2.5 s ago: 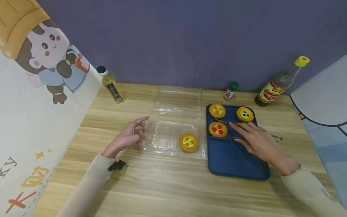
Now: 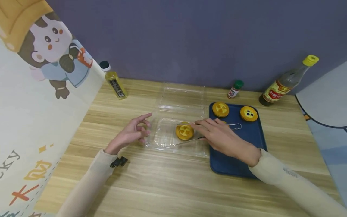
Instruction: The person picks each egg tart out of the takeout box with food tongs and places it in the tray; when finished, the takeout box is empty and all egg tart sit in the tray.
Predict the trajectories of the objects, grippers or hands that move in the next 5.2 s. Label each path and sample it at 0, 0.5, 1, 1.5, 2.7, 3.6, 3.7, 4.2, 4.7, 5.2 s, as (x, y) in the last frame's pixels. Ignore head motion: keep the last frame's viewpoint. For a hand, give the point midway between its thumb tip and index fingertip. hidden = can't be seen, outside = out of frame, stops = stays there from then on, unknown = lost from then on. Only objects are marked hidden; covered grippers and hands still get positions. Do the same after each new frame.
metal food tongs: (209, 131) (211, 127) (207, 125) (207, 126) (228, 126) (286, 146) stops
egg tart with yellow fruit pieces: (185, 131) (185, 129) (182, 127) (182, 127) (197, 121) (253, 129) (251, 132) stops
right hand: (197, 133) (199, 129) (195, 127) (196, 127) (216, 125) (273, 139) (271, 140) stops

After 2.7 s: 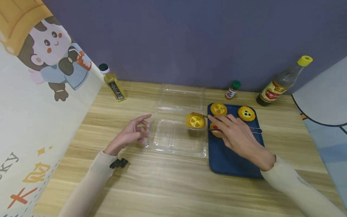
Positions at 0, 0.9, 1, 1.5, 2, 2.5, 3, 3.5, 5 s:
metal food tongs: (226, 126) (283, 144) (280, 146) (282, 146) (282, 145) (282, 146) (284, 148) (283, 143) (288, 139)
egg tart with yellow fruit pieces: (196, 121) (251, 129) (249, 131) stops
right hand: (214, 125) (270, 138) (268, 139) (269, 141) (269, 140) (270, 141) (271, 141) (277, 137) (289, 132)

